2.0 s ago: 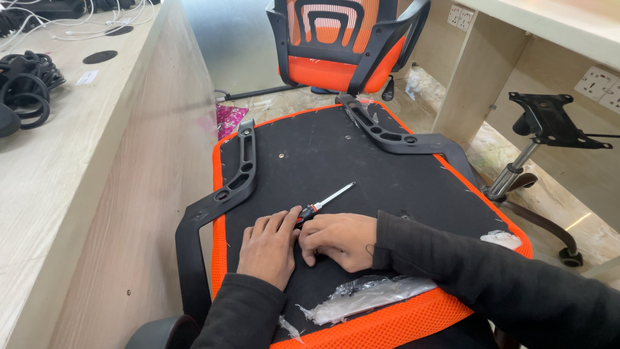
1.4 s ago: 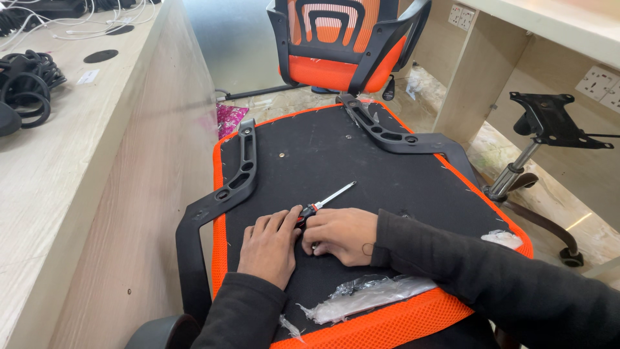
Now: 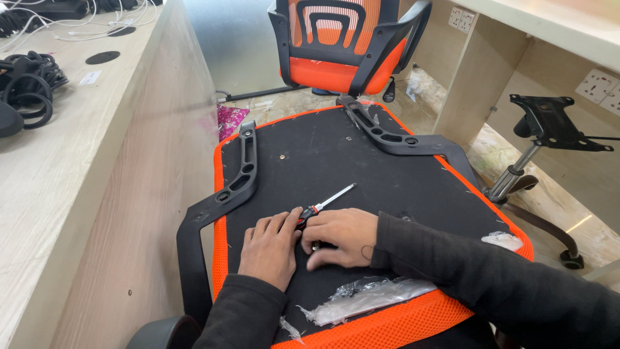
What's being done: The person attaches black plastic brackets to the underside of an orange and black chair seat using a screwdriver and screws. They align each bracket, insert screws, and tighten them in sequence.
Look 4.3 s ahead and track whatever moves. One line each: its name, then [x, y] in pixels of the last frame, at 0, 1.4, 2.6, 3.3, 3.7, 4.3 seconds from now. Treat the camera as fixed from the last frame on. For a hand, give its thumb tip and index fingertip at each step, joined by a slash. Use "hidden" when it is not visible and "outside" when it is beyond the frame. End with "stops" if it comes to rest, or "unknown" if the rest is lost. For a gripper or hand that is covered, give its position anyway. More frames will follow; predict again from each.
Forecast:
right hand: [315, 265]/[310, 253] [314, 261]/[310, 249] [320, 262]/[314, 257] [313, 260]/[306, 241] [322, 253]/[311, 255] [317, 254]/[313, 246]

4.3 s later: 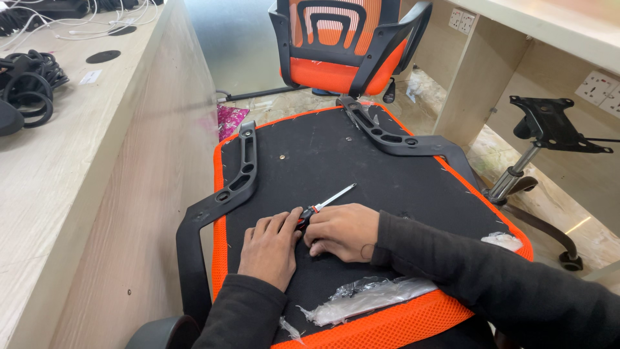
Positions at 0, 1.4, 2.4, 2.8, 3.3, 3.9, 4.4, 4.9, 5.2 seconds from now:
red and black screwdriver: [315, 208] [376, 202] [427, 148] [427, 150] [423, 150] [426, 153] [419, 154] [419, 154] [407, 157]
left hand: [296, 235]/[297, 210] [365, 222]/[357, 186] [371, 199]/[381, 189] [395, 209]/[396, 202] [413, 210]/[410, 207] [415, 213]/[408, 210] stops
right hand: [317, 254]/[314, 247] [385, 208]/[377, 192] [409, 183]/[409, 184] [410, 186]/[408, 182] [428, 161]/[411, 151] [430, 158]/[414, 150] [415, 175]/[402, 155] [417, 175]/[402, 161] [406, 192]/[399, 181]

